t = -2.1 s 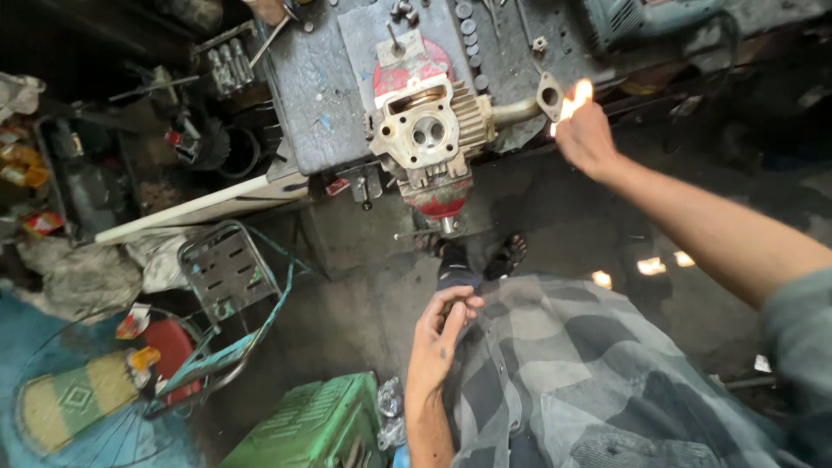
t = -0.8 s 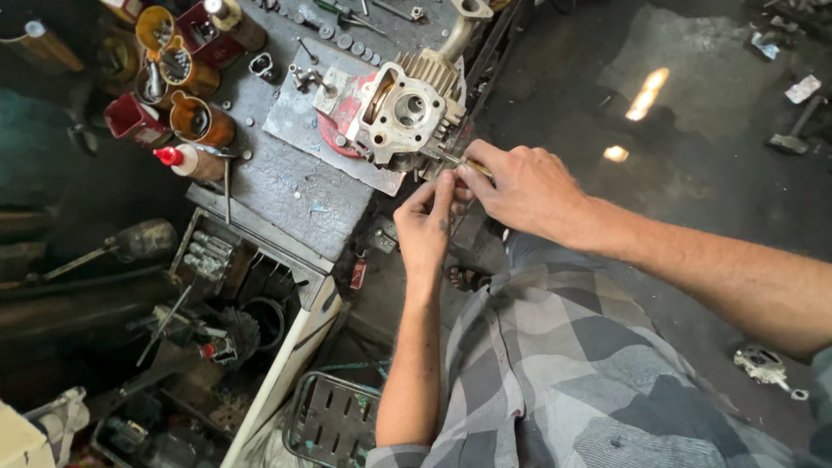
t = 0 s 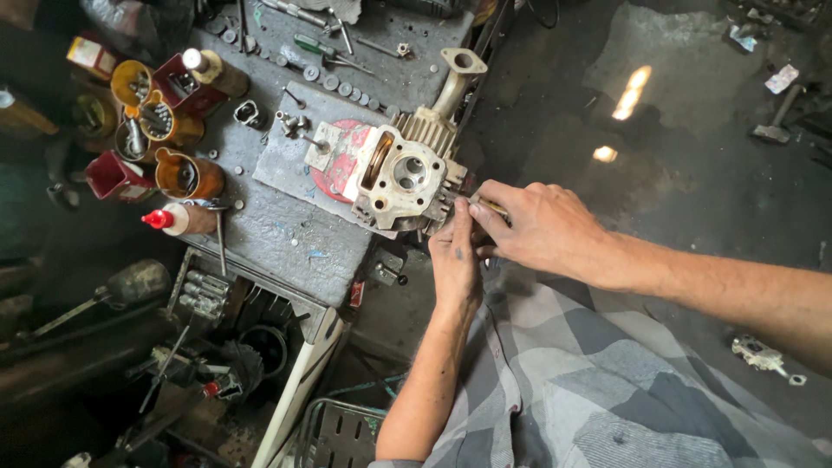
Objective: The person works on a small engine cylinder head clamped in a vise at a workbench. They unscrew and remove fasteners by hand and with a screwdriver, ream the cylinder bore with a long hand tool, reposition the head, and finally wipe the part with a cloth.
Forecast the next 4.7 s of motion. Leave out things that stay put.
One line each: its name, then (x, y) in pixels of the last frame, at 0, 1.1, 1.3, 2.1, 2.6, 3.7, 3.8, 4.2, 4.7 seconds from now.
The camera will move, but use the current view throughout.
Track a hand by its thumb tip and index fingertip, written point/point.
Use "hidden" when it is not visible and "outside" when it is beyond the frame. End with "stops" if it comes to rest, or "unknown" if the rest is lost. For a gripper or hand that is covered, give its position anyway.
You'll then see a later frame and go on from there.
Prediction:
yellow-handled utility knife: (484, 203) (491, 171) (488, 168) (491, 167) (489, 183) (484, 193) (481, 197) (474, 217) (482, 214)
left hand: (458, 201)/(491, 214) (469, 174)/(504, 183) (467, 174)/(503, 177) (470, 173)/(507, 177) (465, 190)/(503, 193) (457, 197)/(488, 202) (455, 203)/(489, 208) (449, 219)/(487, 230) (455, 217)/(491, 223)
right hand: (475, 211)/(487, 206) (488, 177)/(496, 170) (485, 177)/(493, 170) (493, 179)/(496, 169) (485, 195)/(487, 184) (479, 200)/(482, 195) (478, 206)/(479, 203) (470, 227)/(473, 218) (477, 224)/(480, 223)

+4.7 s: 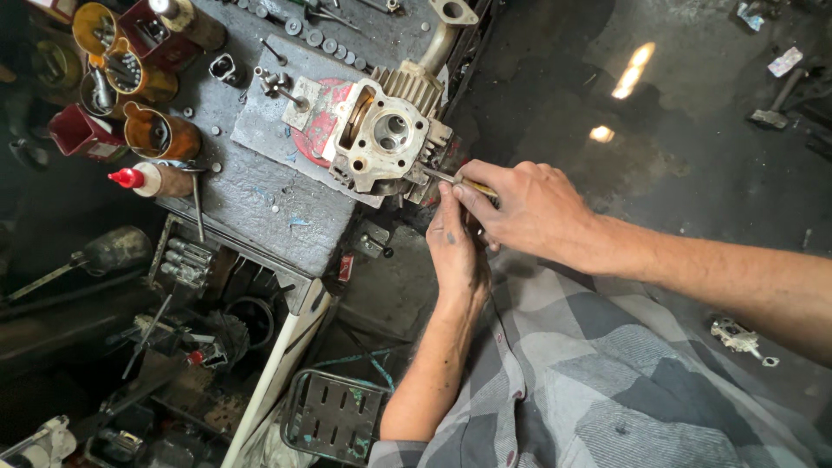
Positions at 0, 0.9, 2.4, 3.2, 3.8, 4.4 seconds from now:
yellow-handled utility knife: (465, 183) (446, 187) (484, 150) (473, 137) (466, 159) (462, 129)
left hand: (439, 187)/(475, 194) (434, 188)/(467, 171) (361, 245)/(362, 235) (295, 271)/(293, 266) (433, 167)/(351, 131) (357, 182)/(324, 159)
right hand: (460, 192)/(464, 193) (456, 188)/(466, 218) (470, 156)/(472, 142) (456, 136)/(459, 126) (452, 161)/(455, 145) (450, 149)/(444, 139)

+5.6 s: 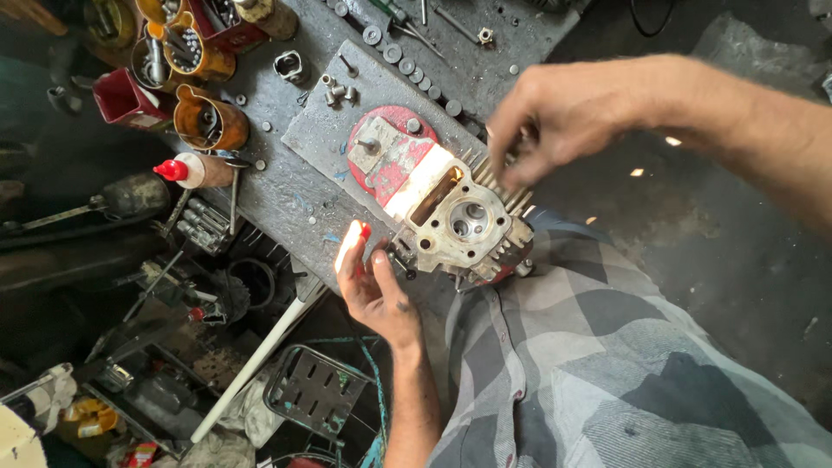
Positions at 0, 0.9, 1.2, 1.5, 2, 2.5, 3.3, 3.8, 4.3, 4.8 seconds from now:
yellow-handled utility knife: (523, 140) (491, 125) (478, 201) (479, 163) (487, 177) (490, 192) (473, 172) (465, 174) (459, 165) (393, 293)
left hand: (378, 257)/(357, 240) (402, 301)/(390, 290) (414, 316)/(408, 310) (413, 321)/(412, 319) (401, 294)/(400, 292) (396, 280)/(393, 278) (395, 284)/(395, 283) (396, 299)/(399, 298) (403, 301)/(406, 302) (376, 336)/(387, 298)
right hand: (512, 190)/(492, 182) (494, 183)/(497, 157) (491, 269)/(476, 235) (483, 248)/(473, 224) (478, 240)/(463, 222) (464, 239)/(450, 218) (445, 227)/(429, 209) (437, 225)/(426, 205) (441, 222)/(431, 198) (391, 348)/(351, 330)

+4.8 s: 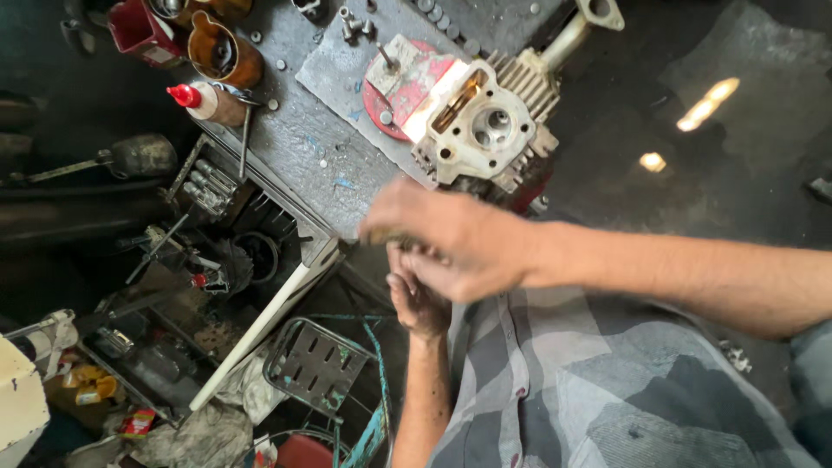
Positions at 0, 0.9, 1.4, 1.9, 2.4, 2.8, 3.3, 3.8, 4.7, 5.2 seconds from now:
engine cylinder head with intake pipe: (491, 124) (491, 124) (491, 124) (491, 124) (491, 124) (491, 124) (487, 122) (492, 120) (528, 91) (486, 128)
yellow-handled utility knife: (403, 242) (299, 137) stops
steel vise handle: (500, 227) (500, 227) (503, 226) (504, 227) (507, 225) (525, 212) (524, 213) (585, 167) (578, 175) (574, 174)
red sliding vise jaw: (528, 186) (528, 186) (528, 186) (528, 186) (528, 186) (528, 186) (528, 186) (530, 180) (552, 165) (557, 150)
left hand: (387, 268)/(400, 231) (351, 184)/(341, 175) (458, 237)/(455, 230) (443, 226)/(443, 220) (456, 219)/(457, 212) (419, 206)/(426, 188) (419, 188)/(425, 170) (422, 195)/(428, 169) (431, 191)/(442, 189) (427, 196)/(433, 183)
right hand: (406, 257)/(366, 236) (523, 290)/(517, 278) (533, 224)/(547, 211) (543, 201)/(553, 195) (538, 208)/(534, 194) (584, 155)/(589, 150) (548, 204)/(542, 193) (627, 142)/(639, 156) (618, 167)/(611, 165) (610, 185)/(610, 201)

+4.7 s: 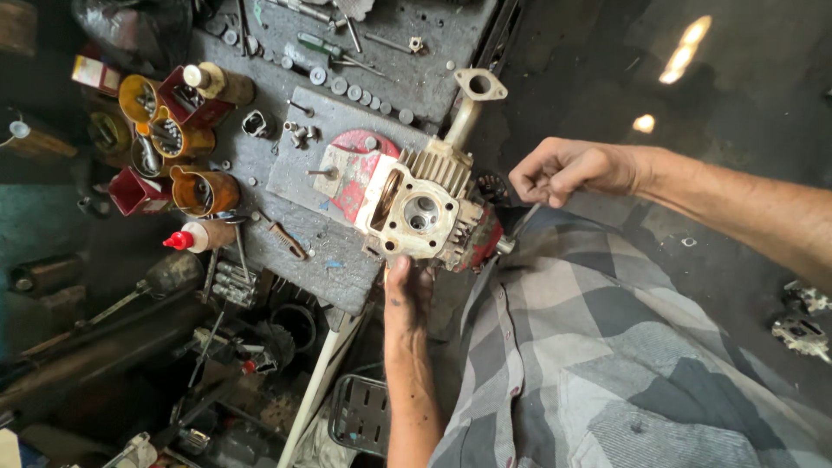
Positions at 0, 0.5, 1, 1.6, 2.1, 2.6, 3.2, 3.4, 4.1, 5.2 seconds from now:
engine cylinder head with intake pipe: (422, 209) (425, 212) (423, 214) (423, 212) (417, 214) (371, 316) (496, 349) (543, 324) outside (490, 13)
steel vise handle: (525, 221) (514, 211) (500, 257) (491, 285) (513, 233) stops
red sliding vise jaw: (482, 239) (478, 231) (476, 216) (486, 238) (478, 235) stops
left hand: (396, 276)/(412, 260) (405, 264)/(412, 244) (406, 268)/(410, 242) (401, 263)/(413, 257) (390, 263)/(393, 220) (351, 353)/(344, 274) (456, 373)/(460, 309) (489, 349)/(498, 300) (717, 172)/(672, 146) (554, 144)/(527, 122)
right hand: (560, 203)/(556, 200) (557, 223)/(563, 236) (534, 310)/(539, 299) (477, 379)/(466, 366) (566, 215)/(561, 207) (627, 237)/(616, 228) (581, 288)/(548, 258) (609, 277)/(585, 256) outside/(806, 54) (479, 38)/(470, 32)

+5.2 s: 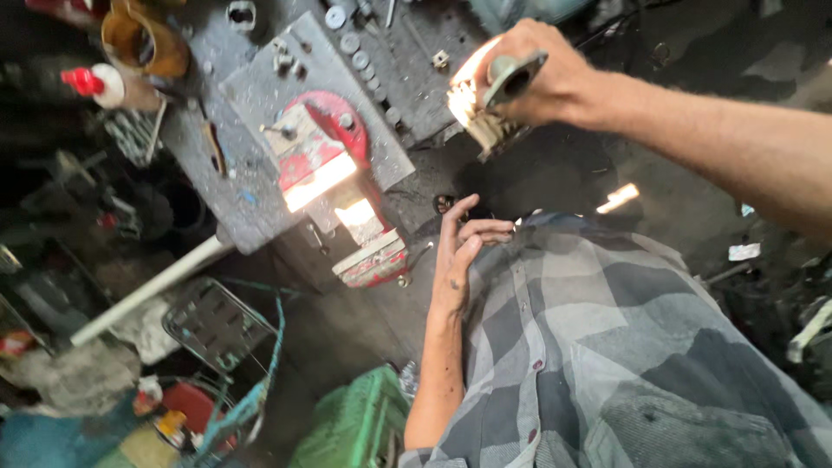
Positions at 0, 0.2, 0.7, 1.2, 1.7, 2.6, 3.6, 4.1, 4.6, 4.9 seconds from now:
engine cylinder head with intake pipe: (497, 104) (495, 86) (496, 79) (510, 169) (424, 247) (357, 206) (333, 207) (348, 209) (341, 213) (333, 216)
steel vise handle: (419, 257) (419, 257) (419, 257) (419, 257) hidden hidden (433, 253) (386, 276) (389, 314) (390, 306)
red sliding vise jaw: (374, 263) (374, 263) (374, 263) (374, 263) (374, 263) (374, 263) (374, 263) (380, 265) (309, 302) (376, 247)
left hand: (476, 236)/(475, 197) (462, 232)/(458, 196) (487, 173)/(447, 172) (559, 211)/(468, 205) (466, 288)/(422, 226) (424, 234)/(385, 224) (428, 276)/(435, 249) (359, 314)/(367, 276) (379, 343)/(377, 284) (337, 357)/(376, 339)
right hand: (481, 108)/(479, 96) (489, 73)/(484, 68) (469, 72)/(459, 66) (430, 206)/(404, 204) (507, 187)/(397, 177) (422, 193)/(381, 194) (391, 196)/(373, 200) (403, 197)/(388, 200) (391, 208)/(386, 211) (416, 204)/(417, 196)

